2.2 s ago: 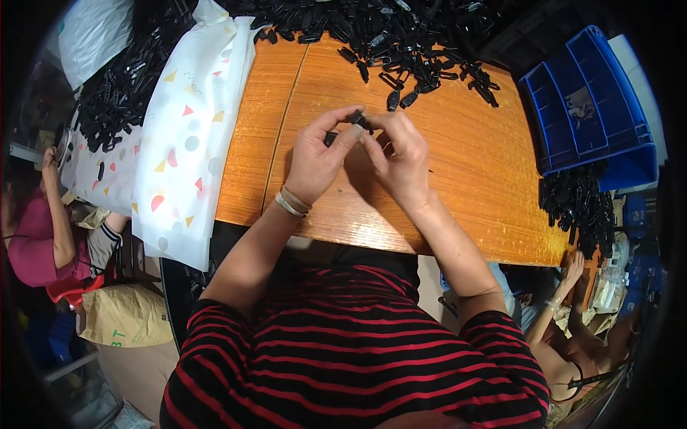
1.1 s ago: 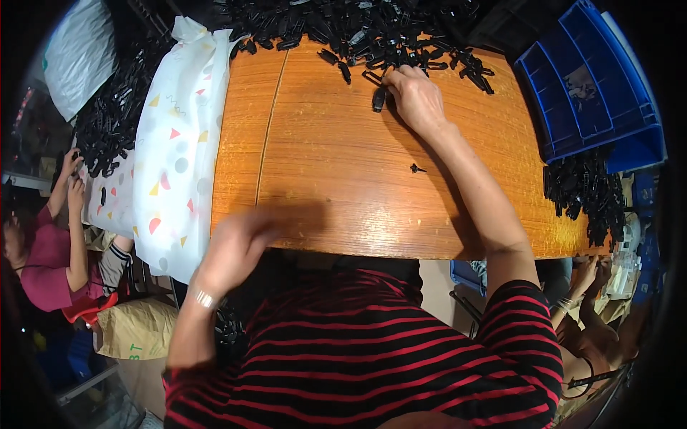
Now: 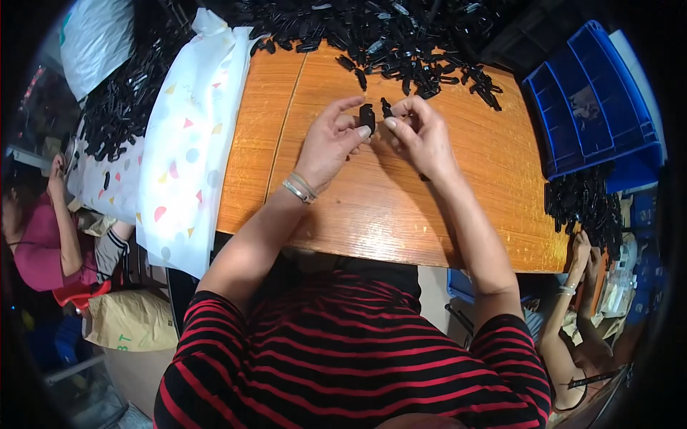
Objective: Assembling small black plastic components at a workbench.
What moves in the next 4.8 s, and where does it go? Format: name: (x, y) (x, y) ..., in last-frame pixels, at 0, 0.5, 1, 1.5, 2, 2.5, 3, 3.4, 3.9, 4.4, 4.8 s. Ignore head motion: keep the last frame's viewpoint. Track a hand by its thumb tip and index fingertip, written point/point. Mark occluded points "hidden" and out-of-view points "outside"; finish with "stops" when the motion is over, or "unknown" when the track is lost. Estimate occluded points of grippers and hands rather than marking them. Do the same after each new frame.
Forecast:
black plastic clip body: (367, 118) (369, 121) (364, 131) (382, 147) hidden hidden hidden hidden hidden hidden hidden
black plastic clip frame: (386, 110) (381, 124) (372, 133) (384, 149) hidden hidden hidden hidden hidden hidden hidden
black plastic clip body: (408, 107) (408, 107) (408, 107) (408, 107) (406, 104) (362, 141) (365, 140) (359, 133) (363, 135) (373, 149) (368, 178)
black plastic clip frame: hidden hidden hidden hidden (426, 93) (416, 119) (403, 130) (385, 141) (381, 141) (380, 152) (369, 180)
left hand: (368, 126)/(365, 114) (365, 129)/(365, 118) (365, 137)/(369, 124) (384, 122)/(391, 142) (404, 113)/(398, 99) (370, 145)/(370, 136) (371, 149)/(374, 135) (366, 137)/(372, 126) (364, 141)/(370, 123) (377, 160)/(382, 134) (364, 162)/(376, 164)
right hand: (385, 120)/(394, 114) (378, 135)/(382, 118) (371, 148)/(377, 128) (370, 158)/(386, 138) (425, 98)/(424, 86) (432, 121)/(435, 115) (403, 139)/(406, 122) (378, 156)/(382, 141) (379, 151)/(381, 135) (382, 162)/(387, 143) (354, 185)/(369, 152)

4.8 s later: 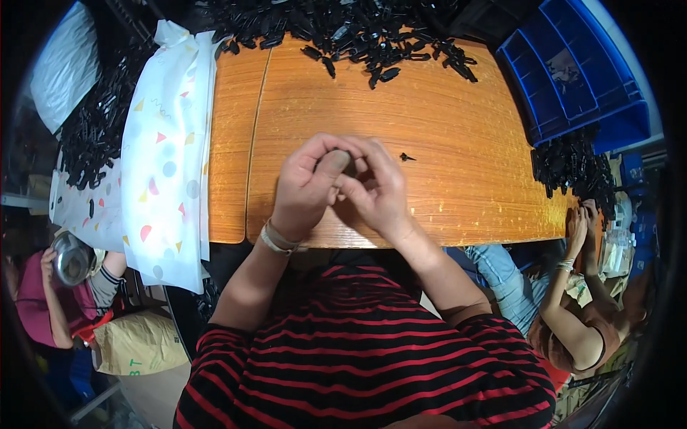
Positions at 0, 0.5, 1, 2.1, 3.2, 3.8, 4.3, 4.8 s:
black plastic clip body: hidden hidden (348, 116) (311, 153) (301, 152) (301, 173) hidden hidden
black plastic clip frame: hidden hidden (327, 118) (327, 118) (320, 148) (308, 178) hidden hidden
black plastic clip frame: hidden hidden (321, 107) (321, 107) (321, 107) (321, 107) (321, 107) (332, 123)
left hand: (342, 150)/(356, 150) (231, 269)/(232, 279) (228, 305)/(221, 297) (315, 158)/(319, 153) (298, 162)/(299, 143) (293, 168)/(308, 164) (299, 107)/(305, 122) (306, 63)/(310, 54)
right hand: (335, 175)/(347, 139) (371, 113)/(369, 91) (374, 102)/(364, 90) (326, 164)/(336, 152) (321, 164)/(323, 147) (304, 189)/(309, 161) (315, 150)/(324, 131) (329, 135)/(324, 116)

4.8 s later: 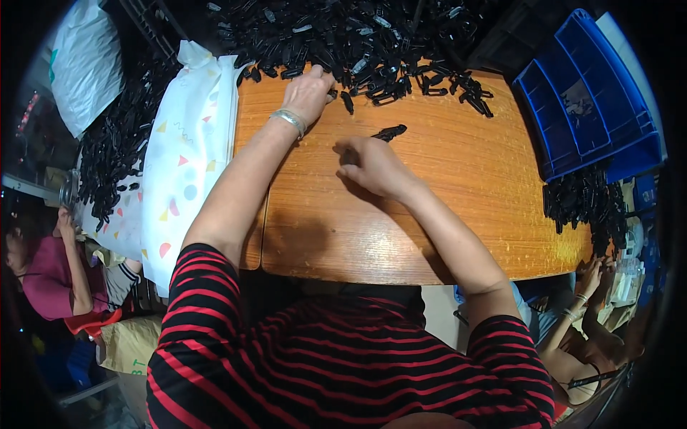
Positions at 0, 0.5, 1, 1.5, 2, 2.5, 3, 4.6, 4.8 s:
black plastic clip frame: (349, 158) (362, 150) (347, 169) (336, 201) hidden hidden hidden hidden hidden
black plastic clip frame: (389, 133) (389, 133) (389, 133) (389, 133) (389, 133) (389, 133) (366, 163) (386, 190) (385, 193)
black plastic clip body: (332, 93) (342, 151) (337, 162) (335, 196) (313, 218) hidden hidden hidden hidden
left hand: (326, 94)/(329, 85) (334, 152)/(341, 142) (334, 172)/(337, 156) (329, 185)/(342, 185) (302, 202)/(317, 210) (230, 310)/(225, 306) (328, 172)/(328, 154) (324, 148)/(322, 135) (326, 149)/(320, 141)
right hand: (345, 169)/(341, 149) (358, 163)/(363, 147) (348, 178)/(351, 161) (329, 209)/(342, 178) (304, 227)/(310, 199) (381, 161)/(380, 144) (382, 166)/(381, 159) (394, 200)/(391, 184) (389, 204)/(397, 192)

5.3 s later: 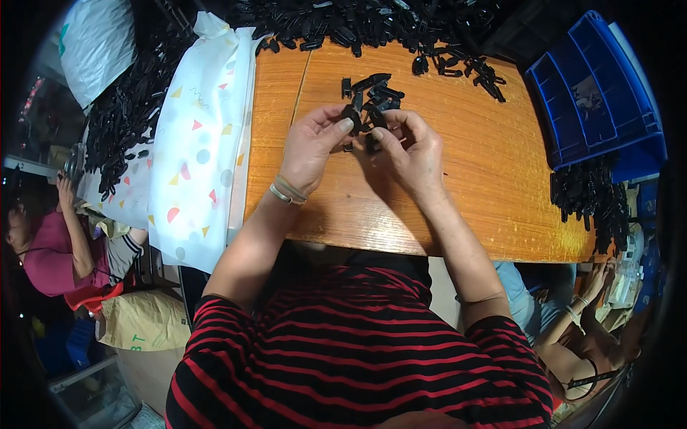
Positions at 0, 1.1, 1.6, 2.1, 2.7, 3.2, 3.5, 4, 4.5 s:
black plastic clip frame: (376, 116) (327, 164) hidden hidden hidden hidden hidden hidden hidden
black plastic clip body: (351, 118) (327, 162) hidden hidden hidden hidden hidden hidden hidden
black plastic clip body: (346, 87) (346, 87) (342, 84) (339, 82) (356, 108) (355, 108) (355, 114) (350, 140) hidden
black plastic clip frame: (348, 145) (348, 145) (350, 152) (352, 159) (368, 105) (366, 111) (362, 117) (353, 144) hidden
left hand: (347, 120)/(349, 107) (323, 140)/(335, 152) (351, 81)/(335, 78) (343, 88)/(333, 81) (364, 116)/(360, 108) (356, 118)/(357, 104) (354, 121)/(357, 107) (344, 119)/(359, 134) (346, 76)/(341, 89)
right hand: (376, 131)/(384, 115) (327, 175)/(336, 155) (348, 141)/(353, 133) (360, 164)/(360, 156) (370, 111)/(379, 100) (369, 119)/(371, 108) (365, 125)/(367, 112) (337, 150)/(352, 126) (390, 90)/(390, 83)

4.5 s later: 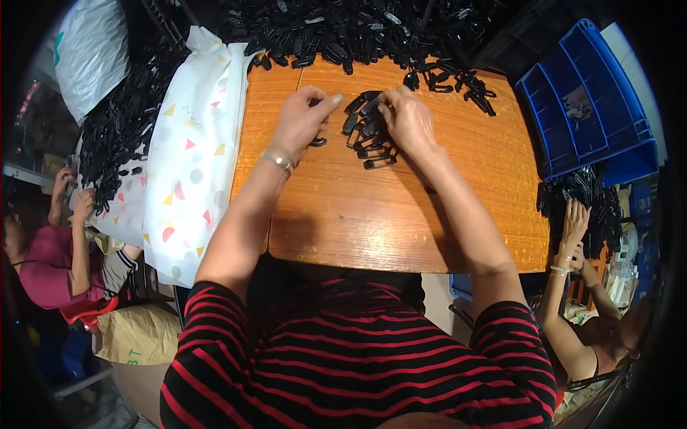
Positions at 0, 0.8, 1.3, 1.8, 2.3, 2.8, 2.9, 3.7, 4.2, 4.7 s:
black plastic clip frame: (317, 142) (317, 142) (317, 142) (317, 142) (317, 142) (317, 142) (317, 142) (317, 142) (308, 161) (351, 207)
black plastic clip body: hidden (340, 115) (328, 108) (327, 123) (327, 125) (333, 131) (334, 138) hidden hidden hidden
black plastic clip frame: hidden hidden (350, 120) (347, 122) (338, 128) (340, 134) (340, 141) hidden hidden hidden
left hand: (338, 95)/(334, 107) (333, 112)/(345, 106) (327, 114)/(328, 102) (328, 124)/(328, 113) (327, 137)/(328, 120) (334, 144)/(335, 122) (335, 148)/(336, 126) (242, 264)/(249, 269) (283, 269)/(285, 261) (336, 119)/(345, 113)
right hand: (381, 107)/(382, 100) (359, 131)/(353, 126) (363, 141)/(353, 135) (355, 129)/(355, 118) (341, 136)/(344, 123) (344, 146)/(347, 131) (342, 152)/(345, 135) (282, 226)/(281, 205) (320, 165)/(325, 160) (358, 204)/(356, 195)

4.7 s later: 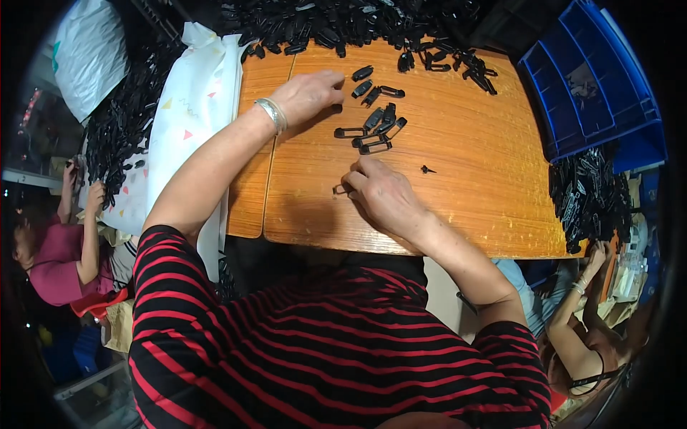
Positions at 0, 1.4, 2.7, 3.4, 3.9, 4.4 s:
black plastic clip frame: (343, 189) (334, 163) hidden hidden hidden hidden
black plastic clip body: (337, 105) (322, 153) hidden hidden hidden hidden
black plastic clip body: (374, 119) (374, 119) (367, 113) (358, 112) (352, 114) (349, 116)
black plastic clip frame: (395, 129) (395, 129) (401, 129) (381, 117) (367, 115) (372, 117)
left hand: (330, 103)/(339, 96) (326, 156)/(332, 139) (367, 113)/(356, 108) (356, 108)/(356, 103) (355, 123)/(364, 113) (346, 118)/(351, 106)
right hand: (354, 187)/(351, 177) (332, 169)/(340, 151) (405, 133)/(409, 126) (383, 126)/(384, 110) (373, 121)/(374, 105) (371, 133)/(374, 114)

